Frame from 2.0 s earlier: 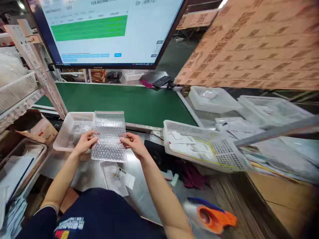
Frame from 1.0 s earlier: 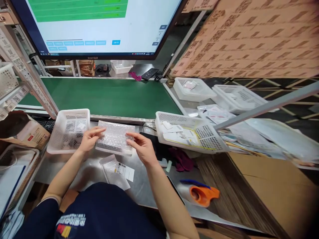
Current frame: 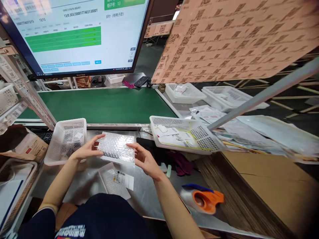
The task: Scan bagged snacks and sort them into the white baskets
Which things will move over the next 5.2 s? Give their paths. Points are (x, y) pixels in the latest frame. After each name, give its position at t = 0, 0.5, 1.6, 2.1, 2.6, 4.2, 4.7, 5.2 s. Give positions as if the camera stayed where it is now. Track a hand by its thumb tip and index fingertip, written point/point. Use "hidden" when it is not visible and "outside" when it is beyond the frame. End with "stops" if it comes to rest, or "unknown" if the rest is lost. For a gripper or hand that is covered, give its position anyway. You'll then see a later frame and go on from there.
clear bubble wrap pouch: (117, 147) (118, 153) (115, 158) (113, 155) (113, 155) (143, 171) (131, 170) (126, 167)
white padded mailer: (114, 181) (114, 181) (114, 181) (114, 181) (114, 181) (112, 184) (106, 180) (109, 181)
left hand: (102, 155)/(105, 135) (100, 171)/(103, 139) (108, 155)/(104, 157) (106, 149)/(103, 151) (104, 152)/(101, 155) (105, 170)/(105, 167) (100, 172)/(101, 171) (110, 177)/(112, 177)
right hand: (130, 158)/(125, 147) (129, 155)/(127, 152) (124, 158)/(123, 160) (121, 151)/(122, 151) unknown

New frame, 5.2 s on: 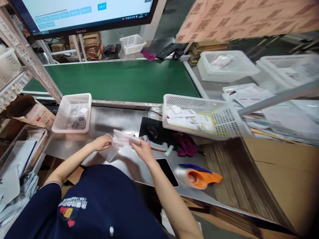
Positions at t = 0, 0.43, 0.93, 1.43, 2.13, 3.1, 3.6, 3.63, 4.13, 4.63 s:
clear bubble wrap pouch: (126, 139) (122, 149) (122, 150) (118, 142) hidden hidden hidden hidden hidden hidden
white padded mailer: (109, 150) (112, 155) (112, 154) (111, 152) (112, 145) (122, 140) (120, 136) (119, 137) (123, 135) (130, 154)
left hand: (110, 146)/(112, 147) (115, 152)/(114, 150) (112, 155)/(111, 152) (113, 140)/(112, 145) (114, 126)/(118, 129) (124, 124)/(126, 122) (109, 121)/(106, 123) (109, 121)/(107, 123) (116, 122)/(116, 120) (111, 120)/(113, 121)
right hand: (129, 142)/(128, 140) (126, 151)/(125, 150) (128, 152)/(128, 151) (119, 142)/(119, 139) (116, 133)/(116, 131) (130, 122)/(129, 124) unknown

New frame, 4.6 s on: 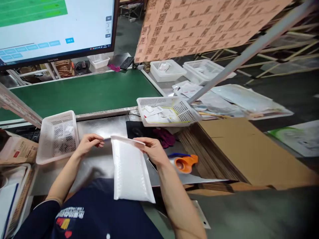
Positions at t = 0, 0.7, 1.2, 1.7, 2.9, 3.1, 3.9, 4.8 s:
white padded mailer: (131, 169) (118, 172) (113, 153) (107, 165) (101, 156) (100, 156) (100, 156) (100, 160)
printed shipping label: (129, 148) (129, 148) (129, 148) (129, 148) (123, 148) (120, 150) (115, 149) (116, 152)
left hand: (104, 139)/(104, 139) (100, 148)/(106, 147) (109, 142)/(104, 135) (103, 146)/(100, 146) (105, 155)/(105, 147) (102, 157)/(102, 151) (94, 154)/(94, 151) (113, 139)/(110, 140)
right hand: (132, 144)/(130, 141) (128, 148)/(125, 147) (117, 143)/(121, 135) (114, 151)/(110, 149) (124, 154)/(128, 150) (123, 154)/(124, 153) (114, 151)/(115, 150) (116, 141)/(119, 145)

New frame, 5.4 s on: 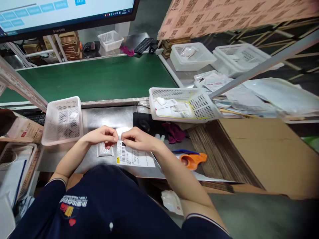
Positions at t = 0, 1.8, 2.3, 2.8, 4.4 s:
printed shipping label: (134, 155) (105, 144) (107, 143) (108, 147) (109, 148)
right hand: (123, 141)/(130, 145) (108, 141)/(106, 134) (97, 150)/(98, 139) (98, 166)/(96, 162) (113, 137)/(114, 136)

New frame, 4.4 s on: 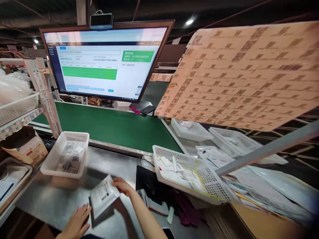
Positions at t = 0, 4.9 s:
white padded mailer: (104, 197) (88, 119)
printed shipping label: (104, 195) (88, 119)
handheld barcode scanner: (150, 202) (138, 222)
right hand: (111, 183)/(113, 183) (133, 233)/(137, 224)

